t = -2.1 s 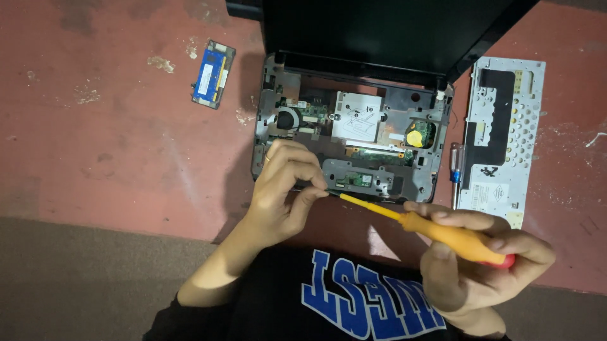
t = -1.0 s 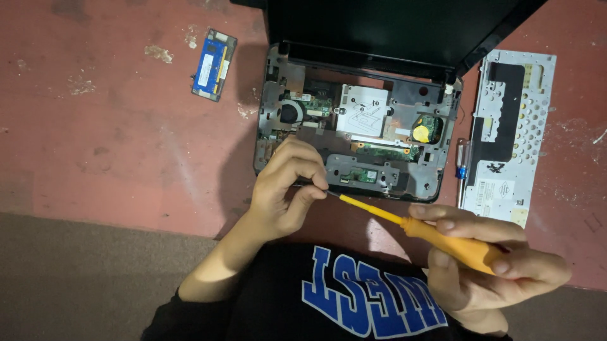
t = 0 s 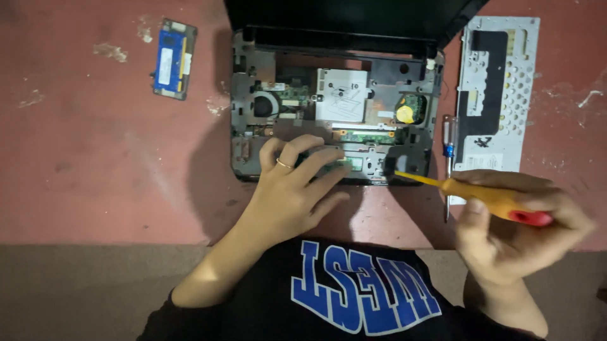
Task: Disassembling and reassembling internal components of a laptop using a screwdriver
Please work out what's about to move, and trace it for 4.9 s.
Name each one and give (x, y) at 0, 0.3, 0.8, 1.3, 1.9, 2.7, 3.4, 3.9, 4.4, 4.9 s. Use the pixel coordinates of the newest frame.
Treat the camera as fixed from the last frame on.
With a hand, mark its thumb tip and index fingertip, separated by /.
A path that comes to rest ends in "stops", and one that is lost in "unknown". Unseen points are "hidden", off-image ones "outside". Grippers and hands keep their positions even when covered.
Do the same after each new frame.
yellow screwdriver with red cap: (474, 194) (458, 186) (446, 187) (426, 185) (425, 187) (430, 192) (428, 198) (419, 183) (424, 186) (415, 184)
left hand: (348, 191)/(344, 170) (344, 187)/(340, 171) (344, 185)/(340, 168) (355, 193)/(364, 159) (416, 205)/(444, 186) (409, 202)/(448, 185) (401, 199)/(456, 143) (397, 183)/(414, 170) (323, 177)/(354, 137) (334, 166)/(356, 149)
right hand: (469, 190)/(524, 196) (449, 188)/(499, 192) (434, 194)/(476, 188) (412, 204)/(477, 182) (465, 220)/(429, 181) (442, 227)/(442, 175) (434, 238)/(453, 199) (446, 232)/(411, 193) (423, 209)/(442, 175) (407, 228)/(397, 179)

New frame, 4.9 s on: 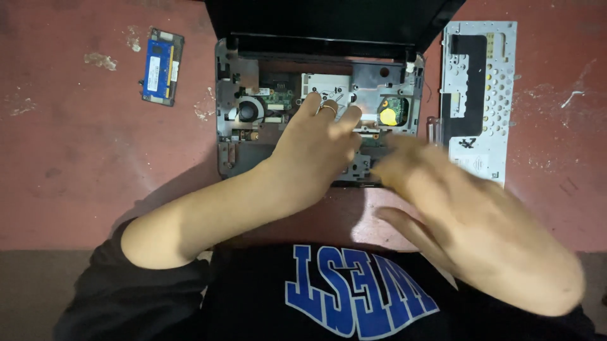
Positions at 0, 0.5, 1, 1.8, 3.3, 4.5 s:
yellow screwdriver with red cap: (396, 176) (422, 165) (479, 161) (411, 199) (375, 193) (295, 170)
tiny black screw: hidden hidden hidden (281, 180) (277, 164) hidden
left hand: (324, 166)/(345, 148) (322, 149)/(329, 159) (243, 161)/(261, 146) (269, 174)/(286, 179) (266, 161)/(277, 158) (285, 184)/(280, 159)
right hand: (390, 221)/(379, 171) (411, 170)/(429, 145) (494, 159)/(478, 151) (428, 196)/(477, 187) (388, 189)/(426, 204) (337, 216)/(291, 175)

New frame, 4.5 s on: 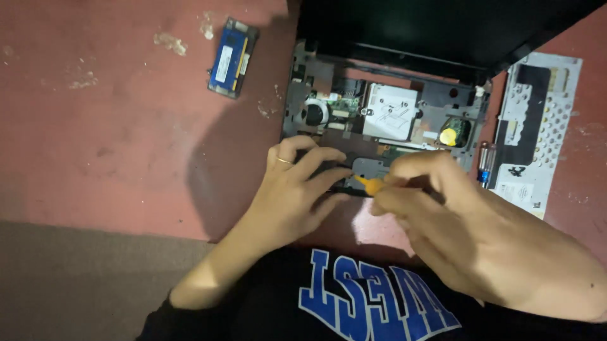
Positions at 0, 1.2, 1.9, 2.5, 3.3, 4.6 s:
yellow screwdriver with red cap: (375, 187) (389, 185) (385, 193) (393, 193) (382, 196) (501, 226)
black laptop palm rest cover: (385, 131) (385, 131) (385, 131) (385, 131) (385, 131) (402, 145)
left hand: (348, 195)/(349, 171) (379, 193)/(381, 185) (380, 208)/(382, 190) (384, 207)/(386, 183) (366, 194)/(376, 202) (361, 213)/(390, 148)
right hand: (413, 238)/(374, 193) (397, 254)/(429, 129) (383, 258)/(400, 157) (363, 243)/(437, 206) (364, 268)/(343, 171) (515, 196)/(524, 210)

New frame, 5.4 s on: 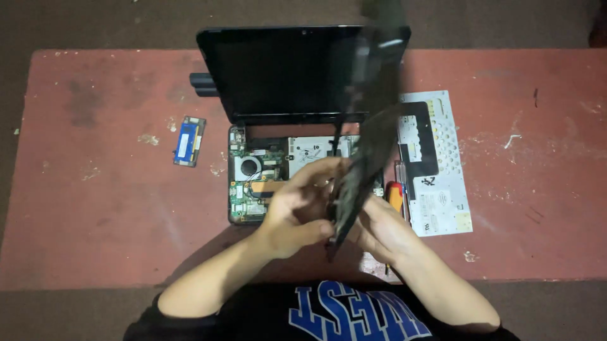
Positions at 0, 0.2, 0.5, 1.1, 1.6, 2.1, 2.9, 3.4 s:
black laptop palm rest cover: (368, 142) (272, 180) (302, 173) (303, 170) (303, 166) (304, 165) (306, 164) (303, 175)
left hand: (340, 247)/(340, 164) (277, 211)/(289, 203) (213, 222)/(224, 190) (236, 201)/(227, 186) (240, 207)/(228, 190) (243, 208)/(230, 184) (252, 227)/(259, 135) (250, 235)/(257, 141)
right hand: (347, 190)/(337, 189) (378, 184)/(383, 153) (386, 184)/(394, 152) (387, 176)/(388, 158) (387, 176)/(387, 158) (389, 175)/(389, 158) (361, 217)/(361, 130) (376, 231)/(352, 139)

